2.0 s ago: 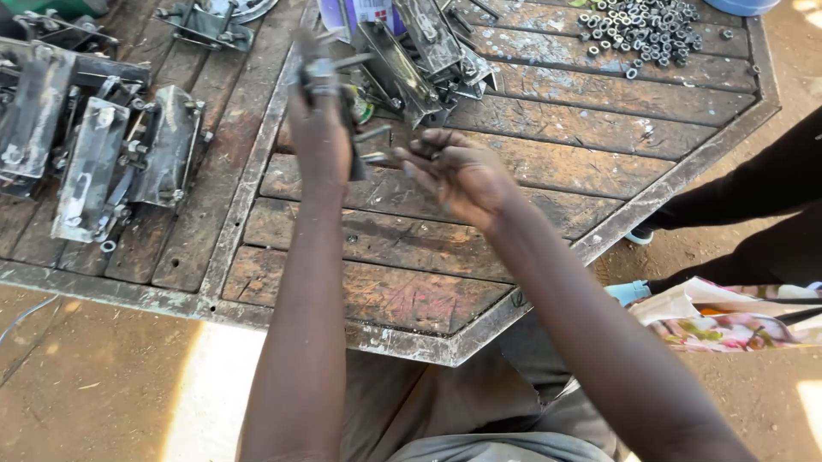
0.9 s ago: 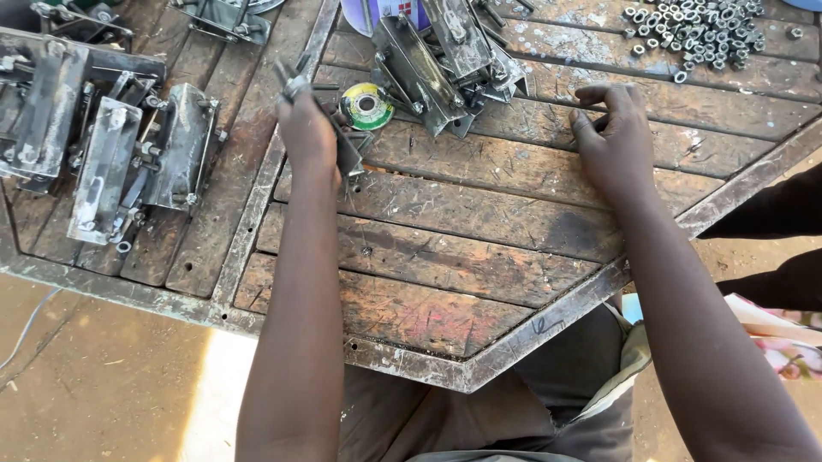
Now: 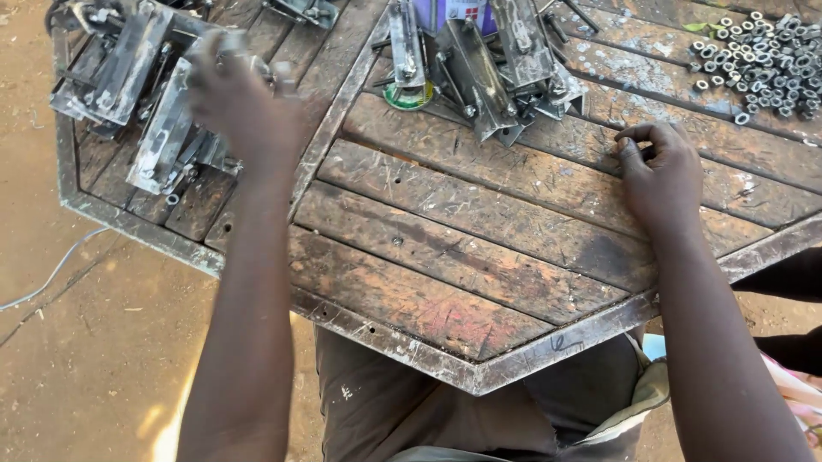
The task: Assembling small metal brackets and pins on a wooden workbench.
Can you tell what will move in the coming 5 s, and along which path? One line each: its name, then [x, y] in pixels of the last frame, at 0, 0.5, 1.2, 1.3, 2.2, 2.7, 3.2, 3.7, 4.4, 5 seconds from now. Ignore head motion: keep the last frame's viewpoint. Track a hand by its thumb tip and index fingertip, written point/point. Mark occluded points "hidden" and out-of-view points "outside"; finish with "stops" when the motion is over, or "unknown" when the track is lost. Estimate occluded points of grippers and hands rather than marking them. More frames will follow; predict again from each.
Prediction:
grey steel bracket with bolts: [164, 128] [169, 103] [312, 118] [364, 147] [393, 154] stops
small steel hex nut: hidden hidden [387, 126] [422, 153] [443, 159] [444, 150] [443, 161] [444, 166] stops
left hand: [279, 67]/[249, 44] [194, 128]/[137, 98] [282, 70]/[319, 67] [351, 101]/[371, 108] [361, 106]/[355, 99] [366, 88]/[369, 78] [374, 96]/[385, 86] [373, 100]/[384, 86] [370, 101]/[377, 80] [373, 110]/[379, 91]
right hand: [626, 141]/[623, 144] [615, 149]/[610, 152] [500, 171]/[494, 166] [478, 167]/[473, 160] [439, 152]/[448, 160] [456, 169]/[441, 148] [445, 146]/[452, 163] [445, 170]/[446, 163] [445, 180]/[440, 175] [451, 181]/[441, 175]

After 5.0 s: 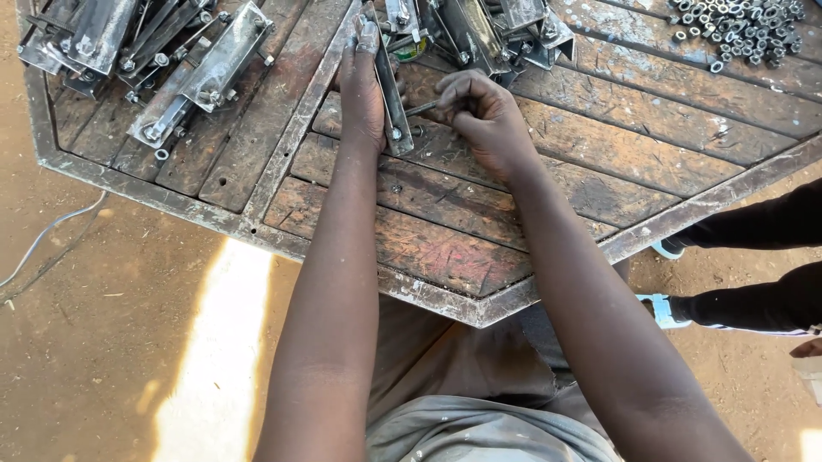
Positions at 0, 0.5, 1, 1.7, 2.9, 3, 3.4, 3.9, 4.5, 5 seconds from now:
grey steel bracket with bolts: [389, 90] [391, 89] [389, 89] [371, 81] stops
left hand: [371, 48]/[375, 34] [368, 39]/[381, 40] [371, 44]/[380, 47] [337, 39]/[390, 41] [338, 37]/[392, 38] [341, 38]/[388, 34] [339, 35]/[391, 34] [341, 37]/[392, 38] stops
right hand: [451, 117]/[443, 107] [446, 91]/[454, 98] [447, 99]/[447, 80] [420, 108]/[420, 127] [430, 127]/[427, 107] [419, 106]/[427, 106] [416, 109]/[424, 121] [422, 120]/[428, 107] [420, 131]/[432, 110] [420, 108]/[424, 123]

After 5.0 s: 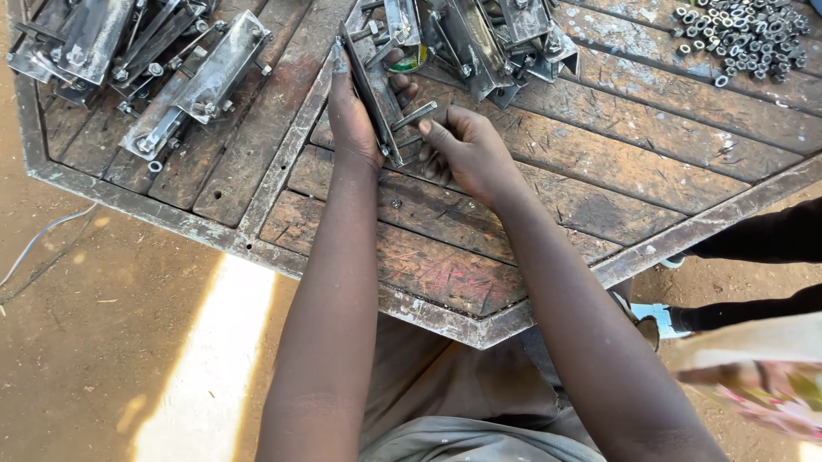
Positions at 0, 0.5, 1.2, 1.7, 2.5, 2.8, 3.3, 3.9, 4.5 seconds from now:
grey steel bracket with bolts: [374, 95] [373, 94] [377, 99] [376, 99] [377, 98] [378, 98] [377, 97] [390, 105] [386, 101]
left hand: [343, 53]/[394, 50] [341, 52]/[398, 54] [345, 55]/[401, 62] [345, 56]/[401, 59] [345, 53]/[405, 59] [348, 54]/[406, 60] [346, 54]/[403, 59] [370, 59]/[408, 74] [370, 60]/[397, 68]
right hand: [420, 125]/[424, 140] [428, 146]/[427, 129] [421, 137]/[425, 140] [439, 148]/[432, 131] [433, 146]/[432, 130] [426, 140]/[431, 136] [431, 142]/[431, 136] [413, 36]/[440, 59] [449, 60]/[415, 44]

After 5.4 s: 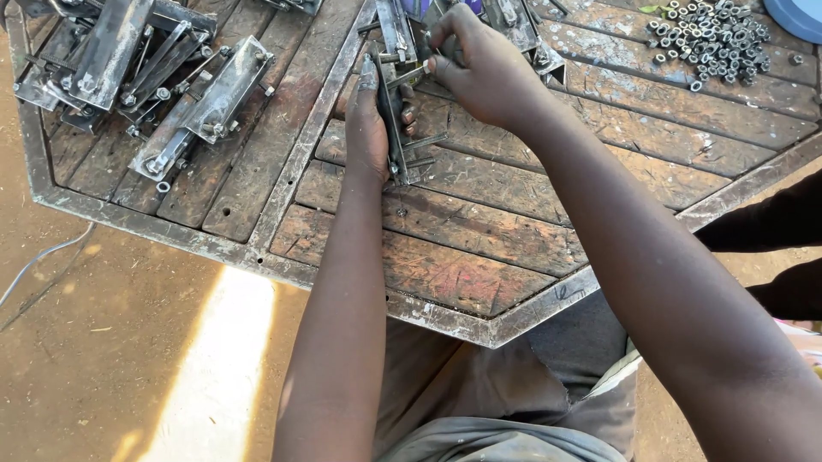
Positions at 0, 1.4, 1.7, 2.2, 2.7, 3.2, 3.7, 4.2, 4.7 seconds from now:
left hand: [375, 77]/[405, 81] [372, 76]/[405, 83] [376, 71]/[409, 85] [379, 85]/[407, 85] [378, 80]/[413, 95] [378, 81]/[414, 95] [384, 85]/[409, 88] [388, 86]/[421, 90] [387, 87]/[418, 92]
right hand: [433, 65]/[440, 49] [442, 76]/[432, 49] [422, 72]/[438, 68] [434, 80]/[436, 59] [432, 82]/[432, 58] [434, 78]/[435, 53] [451, 73]/[437, 60] [424, 27]/[401, 34] [422, 34]/[413, 24]

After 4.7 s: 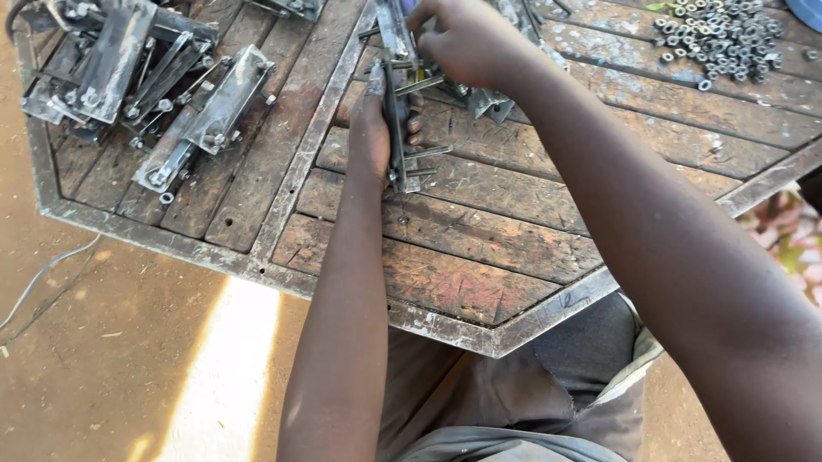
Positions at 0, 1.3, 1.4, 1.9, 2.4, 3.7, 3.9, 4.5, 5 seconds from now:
grey steel bracket with bolts: [396, 123] [394, 124] [395, 125] [393, 124] [392, 125] [394, 123] [394, 123] [393, 127] [424, 80]
left hand: [386, 95]/[417, 100] [385, 99]/[411, 93] [382, 96]/[411, 96] [385, 95]/[409, 92] [383, 83]/[411, 91] [381, 94]/[415, 101] [383, 83]/[413, 94] [363, 78]/[376, 85] [363, 77]/[389, 53]
right hand: [421, 42]/[411, 33] [410, 34]/[428, 64] [405, 46]/[428, 78] [414, 67]/[412, 56] [405, 44]/[419, 66] [407, 54]/[414, 67] [416, 59]/[419, 62] [395, 131]/[422, 125] [431, 128]/[462, 116]

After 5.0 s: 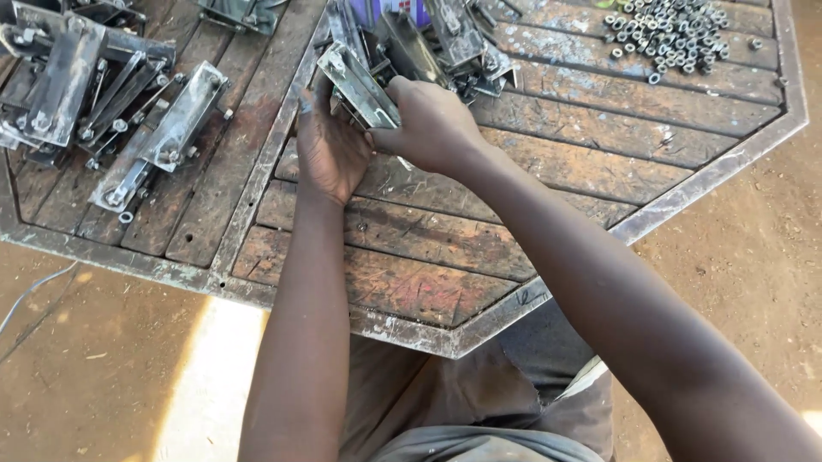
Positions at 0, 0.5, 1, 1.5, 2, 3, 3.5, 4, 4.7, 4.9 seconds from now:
grey steel bracket with bolts: [358, 90] outside [487, 20] stops
paint-smeared steel bracket with bolts: [186, 115] [186, 115] [186, 115] [186, 115] [186, 115] [302, 100] [311, 117] [297, 105] [304, 110] [303, 109]
small steel hex nut: hidden hidden hidden hidden hidden [340, 131] [351, 133] [345, 113] [350, 122] [346, 123]
left hand: [296, 90]/[331, 65] [300, 86]/[342, 81] [300, 87]/[337, 83] [308, 88]/[344, 83] [310, 88]/[335, 85] [301, 94]/[282, 91] [302, 106]/[298, 109] [286, 104]/[281, 93] [299, 106]/[292, 88] [295, 105]/[290, 87]
right hand: [373, 136]/[402, 122] outside outside/[520, 31] outside outside [358, 110]/[349, 97] [351, 137]/[342, 128] [336, 103]/[349, 115] [345, 113]/[351, 116] [354, 140]/[345, 115]

